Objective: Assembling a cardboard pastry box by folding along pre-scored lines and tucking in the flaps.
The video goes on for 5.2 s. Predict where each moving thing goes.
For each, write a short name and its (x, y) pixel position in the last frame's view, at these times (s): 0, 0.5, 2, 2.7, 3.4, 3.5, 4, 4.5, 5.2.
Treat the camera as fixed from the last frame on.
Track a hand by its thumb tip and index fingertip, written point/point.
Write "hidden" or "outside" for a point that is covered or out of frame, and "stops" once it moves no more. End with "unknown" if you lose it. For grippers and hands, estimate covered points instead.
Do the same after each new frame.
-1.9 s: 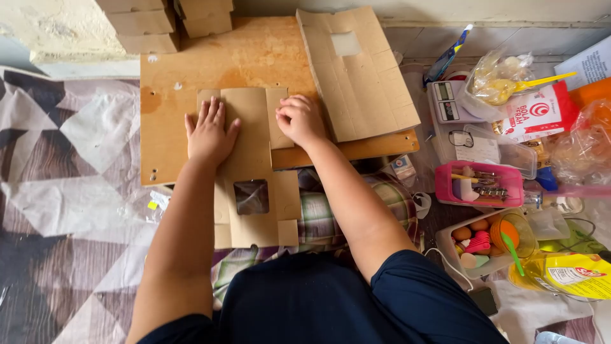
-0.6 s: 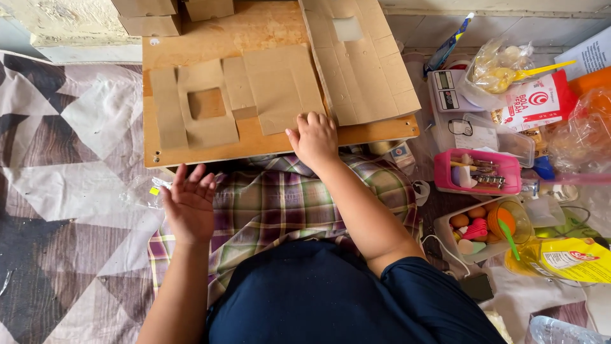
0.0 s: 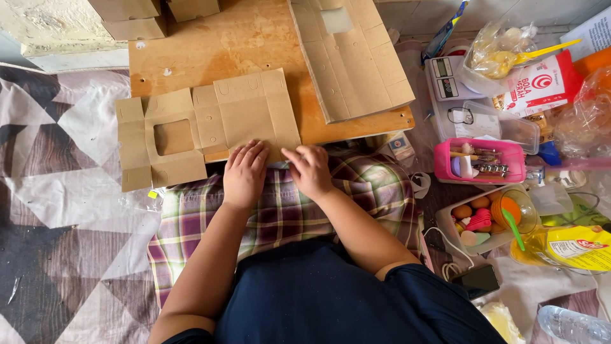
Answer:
brown cardboard pastry box with window: (210, 128) (218, 127) (217, 124) (214, 143) (214, 149) (214, 149) (212, 153) (217, 158) (217, 159)
left hand: (264, 161)/(268, 148) (280, 169)/(273, 152) (266, 142)/(274, 132) (274, 147)/(284, 145) (278, 151)/(286, 142) (281, 153)/(286, 142) (273, 157)/(271, 148) (274, 161)/(273, 150) (269, 147)/(276, 142)
right hand: (291, 162)/(284, 150) (293, 138)/(293, 135) (281, 157)/(276, 158) (286, 157)/(283, 160) (286, 153)/(286, 157) (285, 153)/(286, 157) (286, 150)/(286, 156) stops

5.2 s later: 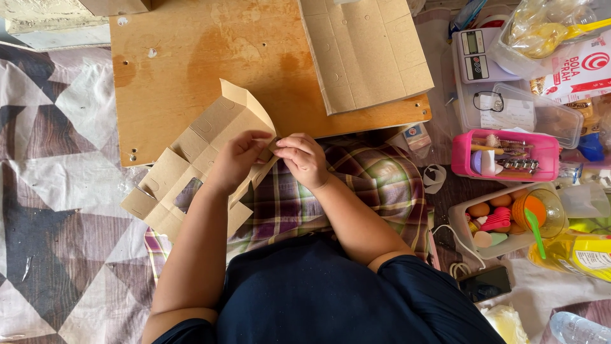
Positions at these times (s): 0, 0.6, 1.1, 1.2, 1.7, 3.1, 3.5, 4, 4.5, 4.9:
brown cardboard pastry box with window: (202, 158) (202, 159) (203, 157) (204, 158) (202, 158) (217, 85) (214, 102) (235, 114) (228, 113) (212, 116)
left hand: (261, 143)/(270, 136) (271, 150)/(274, 143) (274, 143)/(273, 140) (273, 144)/(272, 141) (265, 137)/(265, 136) (253, 179)/(247, 147) (240, 179)/(236, 184) (222, 185)/(216, 195) (220, 178)/(212, 170) (200, 174)/(189, 167)
right hand: (278, 145)/(275, 153) (280, 152)/(275, 154) (287, 148)/(287, 142) (286, 149)/(286, 143) (285, 151)/(289, 137) (272, 153)/(267, 151) (260, 177)/(258, 144) (255, 169)/(251, 165) (243, 180)/(243, 178) (228, 186)/(238, 183)

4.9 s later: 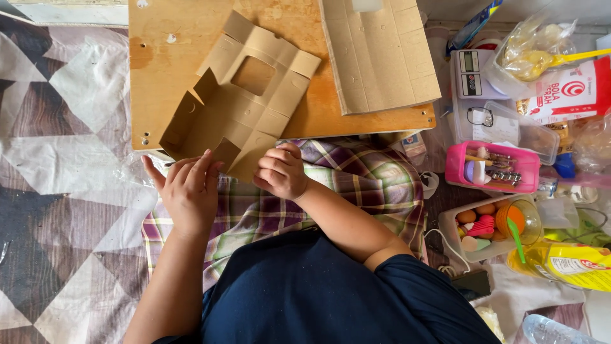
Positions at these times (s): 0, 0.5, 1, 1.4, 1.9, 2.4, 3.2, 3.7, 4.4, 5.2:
brown cardboard pastry box with window: (239, 105) (210, 106) (241, 110) (240, 112) (241, 110) (241, 111) (243, 111) stops
left hand: (221, 161)/(211, 153) (208, 164)/(203, 162) (229, 172)/(219, 160) (231, 173)/(222, 162) (235, 173)/(231, 165) (228, 173)/(219, 163) (231, 173)/(223, 165) (232, 174)/(225, 167) (235, 171)/(228, 165) (238, 171)/(228, 169)
right hand: (247, 175)/(256, 173) (235, 169)/(234, 166) (237, 172)/(238, 175) (235, 172)/(236, 176) (233, 164)/(232, 170) (235, 168)/(231, 173) (237, 171)/(232, 174) (237, 171)/(234, 174) (241, 165)/(235, 169) (241, 165)/(236, 167)

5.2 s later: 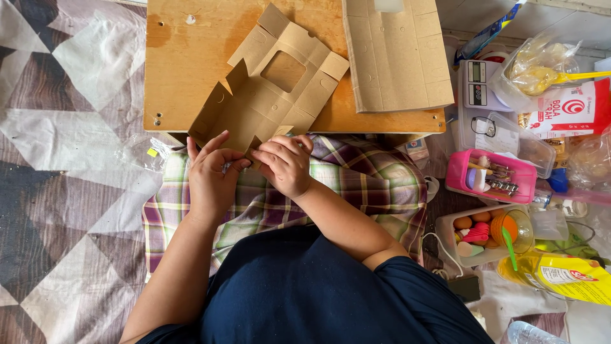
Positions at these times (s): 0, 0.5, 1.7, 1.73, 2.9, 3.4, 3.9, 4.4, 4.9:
brown cardboard pastry box with window: (264, 96) (263, 95) (257, 95) (257, 95) (248, 79) (241, 84) (231, 87) (274, 87) (266, 90)
left hand: (250, 160)/(239, 156) (250, 158)/(242, 155) (242, 153)/(245, 154) (243, 154)/(245, 154) (260, 140)/(266, 140) (263, 143)/(264, 143) (270, 155)/(263, 152) (220, 147)/(225, 144) (238, 135)/(240, 128)
right hand: (256, 152)/(251, 154) (258, 154)/(257, 155) (247, 166)/(253, 152) (247, 167)/(253, 152) (280, 157)/(278, 139) (278, 160)/(276, 138) (283, 164)/(273, 143) (305, 143)/(296, 133) (288, 140)/(283, 132)

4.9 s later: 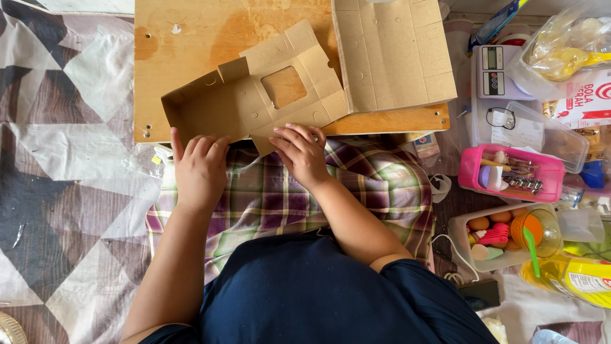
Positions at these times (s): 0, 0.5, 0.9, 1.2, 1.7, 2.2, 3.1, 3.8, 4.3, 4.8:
brown cardboard pastry box with window: (250, 97) (254, 104) (240, 102) (240, 99) (254, 100) (267, 93) (267, 86) (279, 101) (273, 105) (277, 98)
left hand: (225, 144)/(226, 137) (220, 159)/(233, 159) (218, 155)/(218, 154) (223, 150)/(218, 152) (224, 138)/(224, 142) (255, 139)/(240, 147) (293, 153)/(284, 119) (268, 146)/(273, 140) (259, 152)/(268, 144) (286, 143)/(277, 143)
right hand: (277, 147)/(271, 140) (270, 137)/(270, 136) (233, 141)/(235, 142) (213, 153)/(208, 144) (233, 183)/(220, 175) (270, 158)/(275, 143) (277, 147)/(281, 134) (273, 151)/(270, 149) (271, 157)/(268, 151) (274, 158)/(272, 145)

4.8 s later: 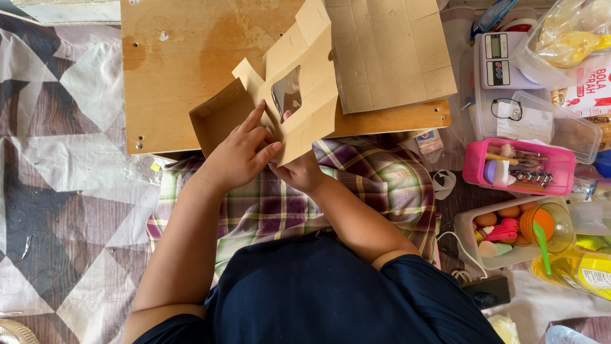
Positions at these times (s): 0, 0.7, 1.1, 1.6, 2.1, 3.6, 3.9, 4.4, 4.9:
brown cardboard pastry box with window: (267, 100) (252, 100) (264, 99) (258, 103) (264, 101) (233, 115) (236, 114) (243, 149) (249, 149)
left hand: (278, 146)/(270, 146) (280, 144)/(279, 134) (270, 141)/(269, 141) (271, 143)/(268, 148) (272, 141)/(275, 147) (264, 129)/(270, 130) (266, 134)/(270, 131) (268, 138)/(272, 136) (277, 137)/(280, 141)
right hand: (268, 161)/(266, 148) (270, 155)/(267, 152) (273, 155)/(268, 152) (275, 159)/(279, 165) (275, 150)/(273, 156) (289, 148)/(294, 132) (285, 145)/(291, 137) (285, 141)/(292, 137) (283, 138)/(288, 133)

